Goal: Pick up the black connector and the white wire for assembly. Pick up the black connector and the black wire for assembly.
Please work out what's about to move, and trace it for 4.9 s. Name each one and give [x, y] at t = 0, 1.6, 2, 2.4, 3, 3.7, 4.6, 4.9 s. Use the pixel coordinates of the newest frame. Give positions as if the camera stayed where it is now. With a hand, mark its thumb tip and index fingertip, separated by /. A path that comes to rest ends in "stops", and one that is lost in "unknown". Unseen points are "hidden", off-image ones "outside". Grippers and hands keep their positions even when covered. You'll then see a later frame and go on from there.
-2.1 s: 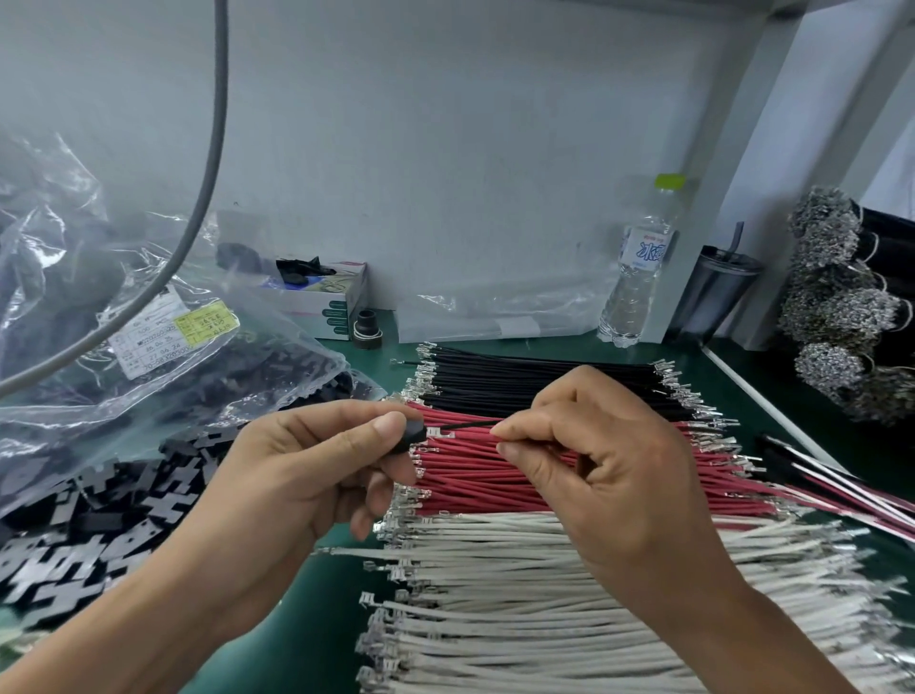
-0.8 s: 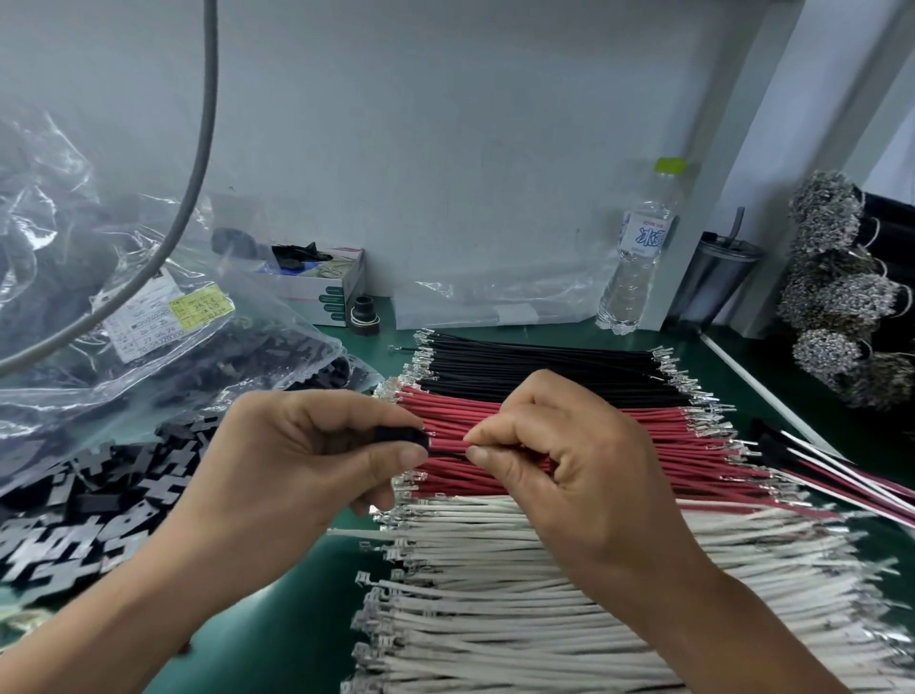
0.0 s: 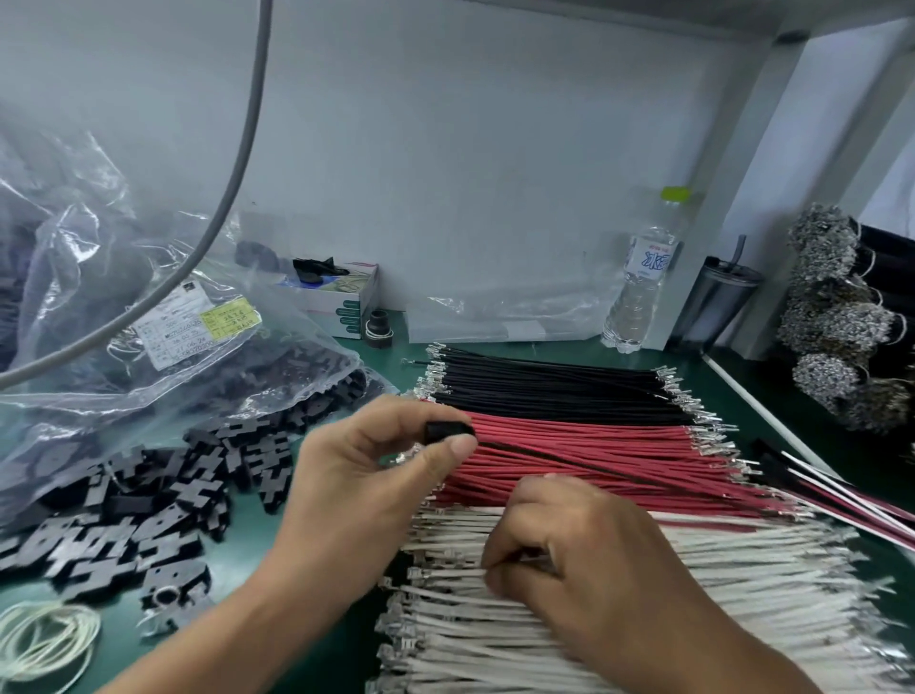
black connector: [449, 432] [438, 464] [421, 420] [588, 446] [785, 476] hidden hidden hidden
black wire: [600, 474] [712, 563] [521, 442] hidden hidden hidden hidden hidden
red wire: [600, 462] hidden [528, 442] hidden hidden hidden hidden hidden
white wire: hidden [481, 473] [542, 442] [708, 478] [888, 516] hidden hidden hidden
black connector: hidden hidden hidden hidden hidden hidden [375, 402] [429, 433]
black wire: hidden hidden hidden hidden hidden hidden [498, 376] [486, 427]
left hand: [478, 449]/[468, 423] [463, 492]/[463, 459] [414, 419]/[417, 394] [330, 428]/[351, 419] [262, 510]/[263, 489] [361, 452]/[363, 452] [388, 424]/[399, 397] [434, 470]/[430, 419]
right hand: [472, 567]/[475, 549] [502, 458]/[504, 475] [543, 441]/[532, 448] unknown

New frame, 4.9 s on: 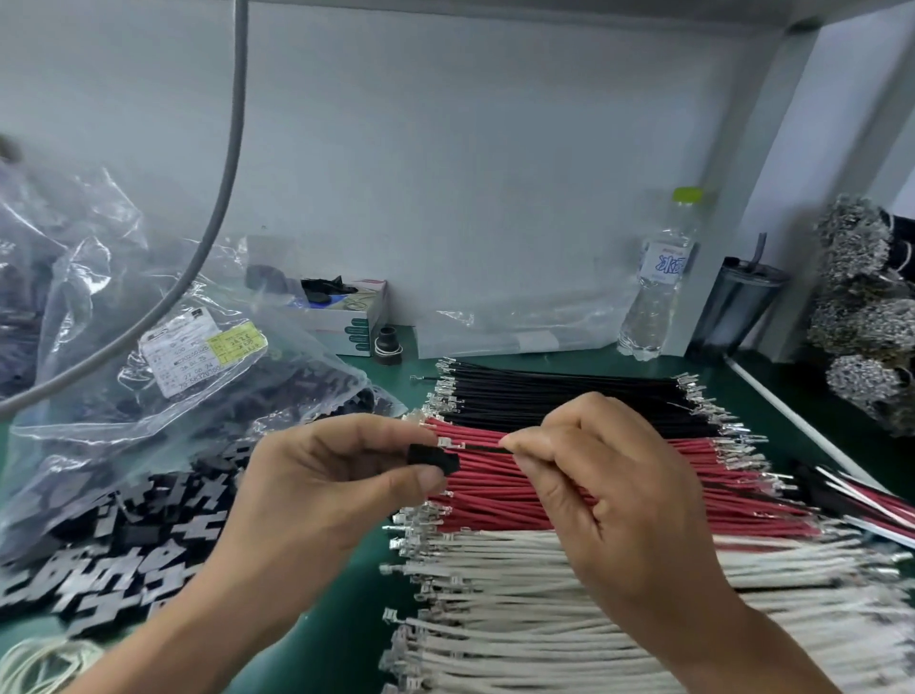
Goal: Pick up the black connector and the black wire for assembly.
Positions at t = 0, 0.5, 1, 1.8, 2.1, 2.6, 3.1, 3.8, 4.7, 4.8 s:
black connector: [433, 458] [436, 465] [453, 485] [410, 441] [409, 439] [423, 442] [438, 447] [432, 446] [449, 457] [451, 461]
black wire: [493, 449] [506, 465] [493, 480] [611, 451] [616, 450] [681, 464] [614, 443] [612, 443] [730, 505] [729, 502]
red wire: hidden hidden hidden hidden hidden [503, 446] [621, 331] [734, 254] [608, 500] [611, 502]
left hand: [438, 497]/[434, 443] [442, 503]/[440, 456] [459, 517]/[458, 472] [412, 454]/[405, 433] [411, 456]/[403, 431] [407, 451]/[416, 424] [422, 456]/[433, 436] [420, 455]/[428, 438] [445, 471]/[446, 452] [448, 475]/[448, 454]
right hand: [527, 443]/[515, 439] [531, 455]/[516, 453] [514, 473]/[503, 471] [494, 496]/[485, 476] [496, 486]/[493, 483] [529, 459]/[504, 447] [621, 341]/[634, 320] [757, 133]/[739, 108] [535, 466]/[519, 460] [531, 465]/[519, 458]

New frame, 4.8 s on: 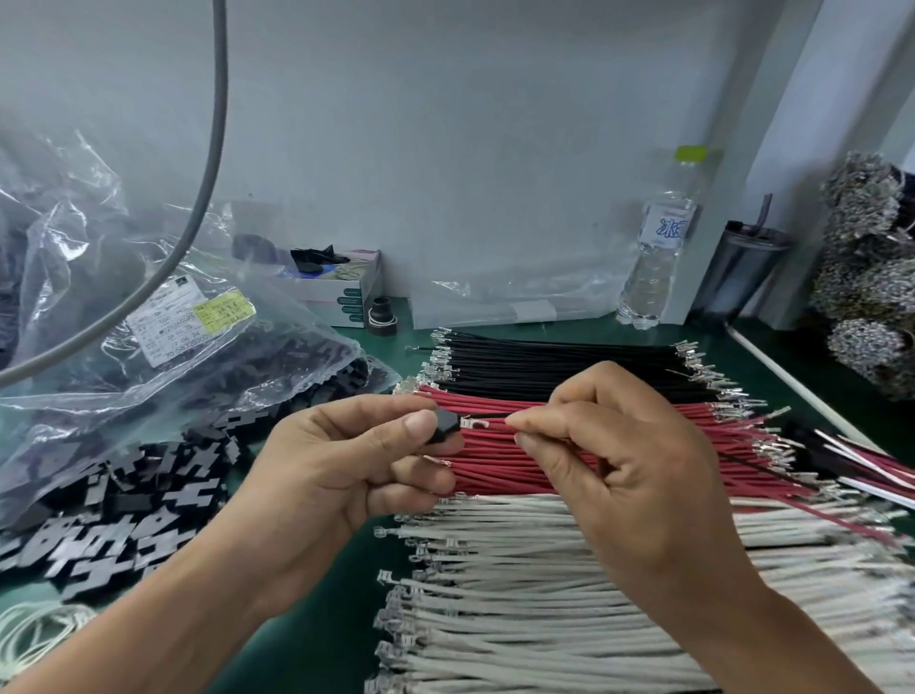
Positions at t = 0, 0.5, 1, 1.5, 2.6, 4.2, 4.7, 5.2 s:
black connector: [443, 424] [447, 428] [452, 429] [455, 447] [432, 422] hidden [809, 457] hidden
black wire: [729, 458] [721, 467] [600, 463] [493, 460] hidden outside hidden hidden
red wire: [608, 462] [597, 465] [491, 434] [729, 538] hidden outside outside hidden
white wire: hidden hidden hidden hidden [594, 450] outside outside hidden
left hand: [439, 435]/[441, 418] [441, 446]/[443, 425] [459, 462]/[456, 409] [467, 466]/[468, 454] [430, 448]/[441, 418] [314, 344]/[352, 319] unknown
right hand: [526, 426]/[513, 420] [519, 433]/[501, 432] [512, 441]/[508, 443] [510, 451]/[505, 457] [540, 435]/[531, 447] outside outside [695, 457]/[664, 448]

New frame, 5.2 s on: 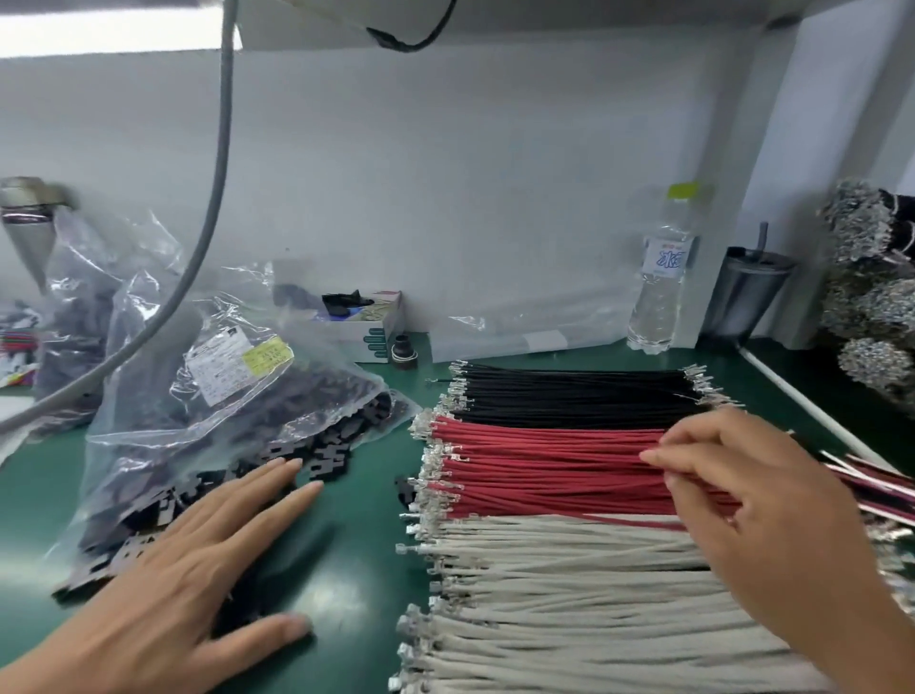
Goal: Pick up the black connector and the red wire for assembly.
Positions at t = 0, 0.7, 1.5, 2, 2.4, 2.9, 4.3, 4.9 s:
clear plastic bag of connectors: [229, 393] [216, 397] [213, 393] [214, 386] [221, 392] [266, 337] [247, 368] [247, 368]
black connector: hidden hidden hidden [314, 411] [138, 365] [189, 273] [442, 436] [447, 439]
left hand: [302, 620]/[317, 477] [349, 422]/[357, 398] [353, 458]/[346, 448] [333, 403]/[324, 400] [156, 334]/[136, 341] [196, 237]/[180, 235] [447, 453]/[451, 420] [456, 457]/[457, 429]
right hand: [677, 476]/[648, 469] [656, 471]/[629, 489] [648, 508]/[623, 499] [653, 496]/[626, 494] [644, 489]/[615, 470] [650, 492]/[619, 474] [521, 376]/[504, 384] [548, 432]/[523, 409]

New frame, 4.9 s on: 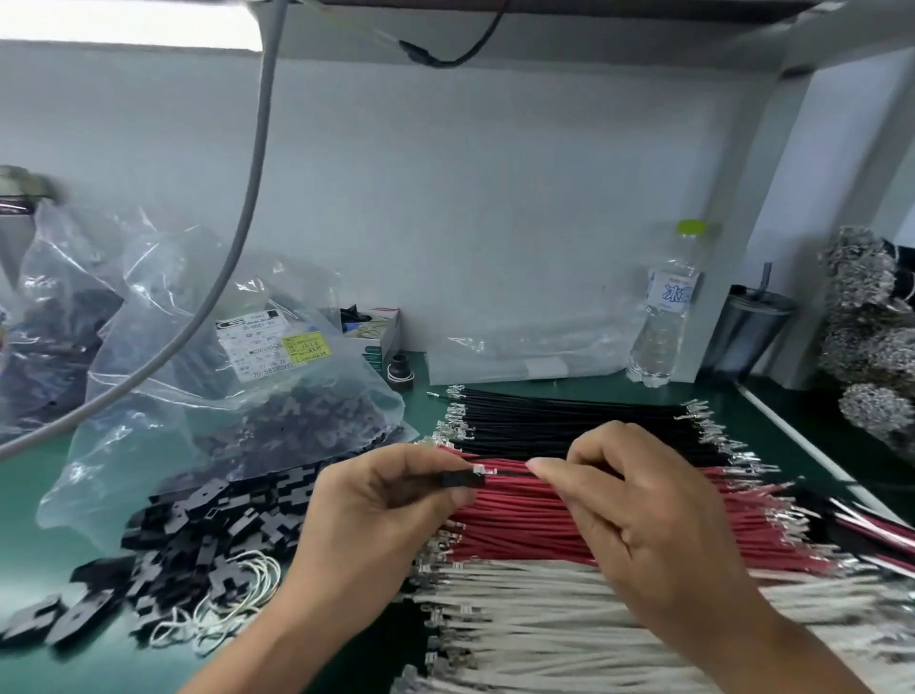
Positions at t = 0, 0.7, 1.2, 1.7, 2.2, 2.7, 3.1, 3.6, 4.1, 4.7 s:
black connector: [460, 478] [475, 495] [482, 511] [484, 511] [457, 473] [447, 463] [462, 465] [462, 467] [464, 478] [474, 502]
black wire: [522, 474] [536, 494] [530, 501] [589, 519] [516, 476] [642, 488] [521, 460] [519, 465] [600, 495] [718, 538]
red wire: hidden hidden hidden hidden hidden hidden [593, 500] [604, 498] [516, 482] [521, 501]
left hand: [469, 499]/[471, 468] [483, 519]/[481, 482] [485, 536]/[487, 495] [489, 530]/[493, 493] [462, 489]/[461, 447] [449, 473]/[445, 442] [451, 472]/[447, 448] [458, 467]/[460, 460] [453, 477]/[461, 470] [495, 545]/[508, 483]
right hand: [567, 475]/[541, 449] [563, 494]/[554, 485] [558, 490]/[552, 489] [527, 508]/[529, 511] [492, 528]/[501, 517] [502, 533]/[498, 516] [538, 489]/[538, 500] [559, 482]/[535, 475] [549, 492]/[533, 489] [536, 496]/[530, 507]

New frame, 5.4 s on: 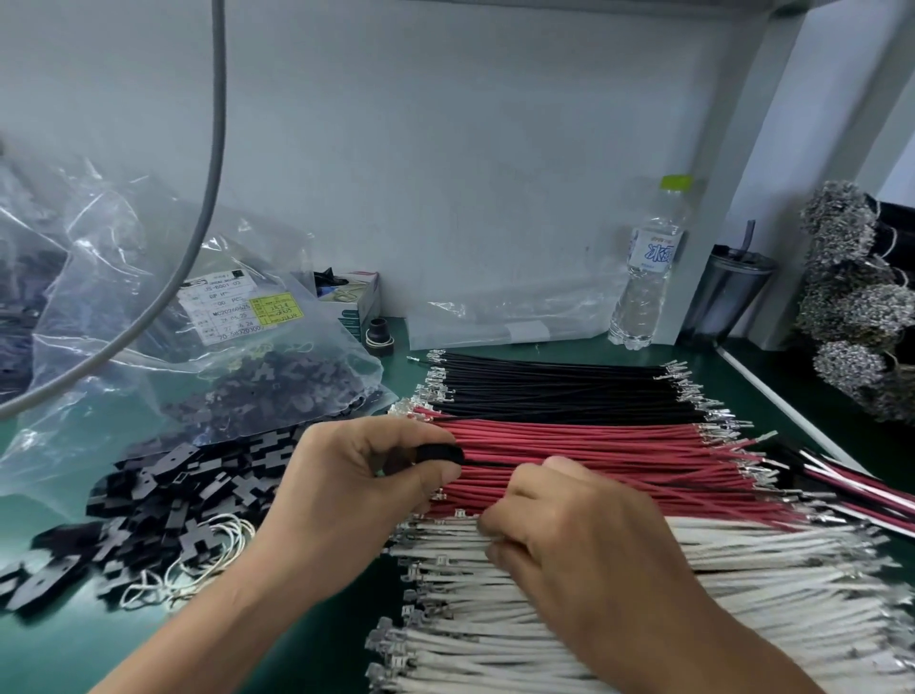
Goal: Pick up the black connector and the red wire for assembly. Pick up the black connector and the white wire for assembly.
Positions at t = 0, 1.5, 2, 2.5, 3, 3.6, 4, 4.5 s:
black connector: [439, 454] [440, 445] [454, 468] [452, 485] [438, 394] [898, 200] [794, 450] hidden
black wire: [615, 475] hidden hidden hidden [623, 443] outside hidden hidden
red wire: [615, 468] hidden hidden hidden [623, 439] outside hidden hidden
white wire: hidden [506, 460] [501, 469] [486, 491] [607, 436] outside [912, 500] hidden
left hand: [451, 471]/[459, 442] [457, 477]/[459, 438] [479, 502]/[479, 462] [486, 516]/[484, 480] [419, 425]/[430, 388] [352, 487]/[323, 477] [340, 516]/[316, 492] [339, 494]/[366, 474]
right hand: [470, 557]/[482, 543] [528, 464]/[521, 464] [515, 467]/[519, 483] [491, 495]/[498, 504] [573, 430]/[562, 428] outside outside [506, 397]/[494, 391]

